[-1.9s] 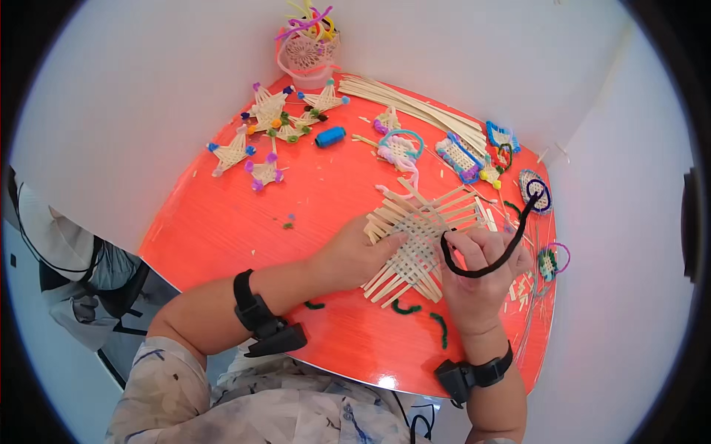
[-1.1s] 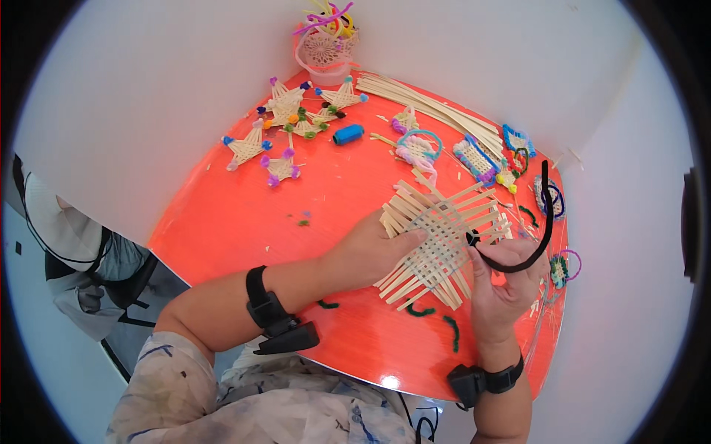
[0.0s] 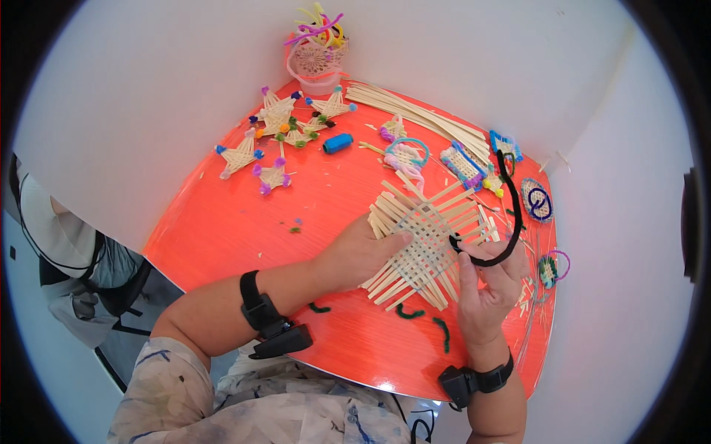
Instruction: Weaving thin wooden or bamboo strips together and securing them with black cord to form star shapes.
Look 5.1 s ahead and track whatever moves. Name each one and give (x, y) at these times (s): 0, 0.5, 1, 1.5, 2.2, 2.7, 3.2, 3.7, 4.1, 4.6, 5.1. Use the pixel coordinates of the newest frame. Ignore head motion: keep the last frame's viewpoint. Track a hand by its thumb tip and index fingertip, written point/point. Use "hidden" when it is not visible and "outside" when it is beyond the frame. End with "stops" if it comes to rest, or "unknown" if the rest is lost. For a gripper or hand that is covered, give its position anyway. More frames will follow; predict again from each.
woven bamboo strip lattice: (424, 243) (419, 237) (424, 250) (423, 253) (422, 251) (419, 239) (419, 242) (419, 245) (423, 258) (426, 264) (425, 273)
black pipe cleaner: (514, 240) (499, 208) (511, 235) (475, 232) (491, 236) (482, 247) (490, 245) (503, 248) (503, 243) (488, 244) (505, 250)
left hand: (412, 236)/(421, 216) (408, 226)/(411, 201) (415, 238)/(422, 214) (413, 241)/(422, 214) (411, 242)/(422, 221) (406, 231)/(414, 207) unknown
right hand: (462, 258)/(464, 247) (470, 244)/(495, 226) (455, 254)/(458, 241) (458, 252)/(456, 241) (485, 243)/(483, 236) (452, 266)/(456, 259) (473, 252)/(465, 251) (487, 247)/(489, 247) (507, 238)/(509, 242) (501, 234)/(497, 237) (515, 241)/(513, 242)

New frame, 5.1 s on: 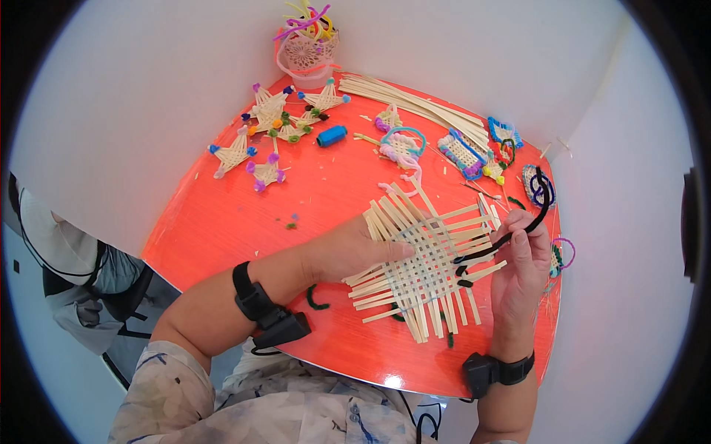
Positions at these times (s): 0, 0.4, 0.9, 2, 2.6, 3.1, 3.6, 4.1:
woven bamboo strip lattice: (423, 265) (424, 276) (418, 275) (410, 279) (411, 284) (412, 284) (413, 271) (408, 285)
black pipe cleaner: (507, 239) (455, 229) (498, 237) (457, 290) (447, 294) (440, 294) (446, 277) (438, 297)
left hand: (417, 251)/(428, 220) (415, 259)/(430, 237) (410, 260)/(427, 240) (409, 262)/(429, 244) (414, 268)/(429, 253) (412, 267)/(427, 254) (409, 252)/(423, 231) (410, 273)/(428, 257)
right hand: (517, 229)/(514, 230) (453, 240)/(454, 242) (517, 221)/(507, 213) (461, 276)/(455, 269) (449, 282)/(436, 268) (457, 275)/(448, 252) (471, 245)/(458, 239) (460, 269)/(454, 272)

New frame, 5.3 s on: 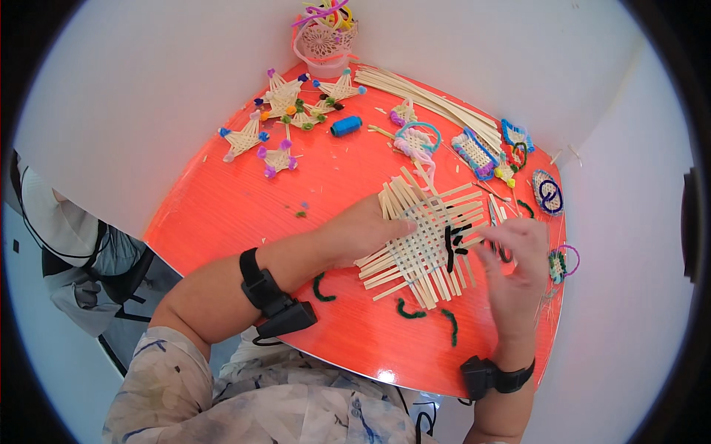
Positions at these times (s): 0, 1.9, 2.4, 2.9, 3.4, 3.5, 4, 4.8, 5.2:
woven bamboo strip lattice: (423, 240) (425, 245) (427, 249) (429, 254) (429, 255) (427, 242) (431, 247) (436, 251) (434, 256)
black pipe cleaner: (451, 242) (461, 259) (518, 249) (522, 244) (509, 216) (504, 212) (509, 228) (506, 232) (510, 226)
left hand: (419, 226)/(428, 201) (422, 235)/(435, 216) (424, 233)/(436, 217) (426, 237)/(439, 222) (423, 242)/(434, 218) (420, 228)/(428, 203) (418, 231)/(433, 215) (430, 238)/(442, 220) (424, 236)/(437, 219)
right hand: (483, 247)/(490, 229) (458, 275)/(458, 272) (565, 264)/(565, 251) (576, 246)/(585, 236) (554, 227)/(552, 212) (510, 234)/(501, 212) (465, 241)/(472, 224) (464, 246)/(462, 240) (467, 245)/(465, 238)

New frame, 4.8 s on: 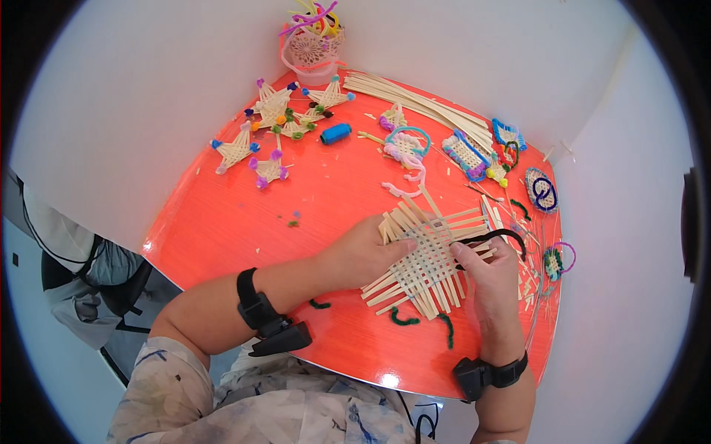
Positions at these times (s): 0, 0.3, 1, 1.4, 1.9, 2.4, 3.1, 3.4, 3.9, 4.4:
woven bamboo strip lattice: (428, 255) (426, 260) (432, 251) (431, 249) (427, 252) (423, 266) (418, 269) (417, 268) (423, 266) (424, 267)
black pipe cleaner: (498, 233) (502, 227) (507, 229) (499, 227) (498, 228) (509, 235) (498, 246) (500, 246) stops
left hand: (421, 242)/(433, 223) (415, 240)/(428, 223) (425, 242)/(441, 228) (417, 244)/(437, 221) (417, 243)/(435, 231) (415, 252)/(434, 237) (403, 258)/(424, 245) (407, 254)/(434, 239) (415, 256)/(433, 245) (418, 246)/(429, 230)
right hand: (456, 249)/(454, 242) (458, 248)/(457, 240) (462, 242)/(467, 243) (466, 237)/(466, 235) (458, 243)/(461, 235) (464, 243)/(469, 239) (451, 251)/(451, 237) (453, 251)/(450, 242) (454, 249)/(453, 245) (458, 247)/(458, 240)

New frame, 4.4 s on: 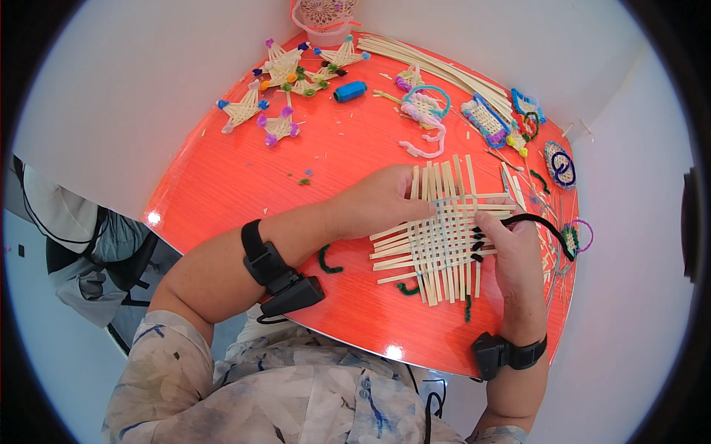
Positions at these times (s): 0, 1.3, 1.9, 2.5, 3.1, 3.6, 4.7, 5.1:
woven bamboo strip lattice: (444, 232) (436, 219) (438, 228) (442, 224) (444, 229) (441, 237) (432, 258) (432, 258)
black pipe cleaner: (528, 216) (526, 192) (533, 200) (530, 197) (526, 197) (522, 201) (469, 264) (470, 265)
left hand: (439, 209)/(450, 193) (432, 194)/(441, 190) (430, 204)/(444, 201) (435, 199)/(445, 196) (437, 203)/(450, 199) (435, 215)/(448, 212) (435, 231)/(445, 232) (434, 231)/(447, 232)
right hand: (481, 213)/(480, 206) (571, 194)/(563, 177) (579, 206)/(575, 197) (579, 199)/(573, 190) (571, 197)/(565, 187) (569, 198)/(565, 187) (499, 251)/(476, 242) (482, 248)/(469, 242)

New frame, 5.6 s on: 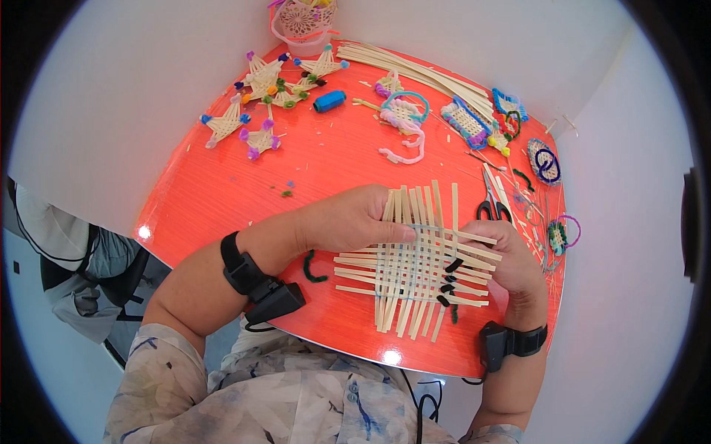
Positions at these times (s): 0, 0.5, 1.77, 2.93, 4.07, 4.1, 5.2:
right hand: (460, 242)/(448, 249) (458, 249)/(445, 253) (452, 246)/(455, 252) (456, 230)/(452, 239) (448, 240)/(448, 246) (447, 241)/(448, 246) (473, 211)/(456, 211)

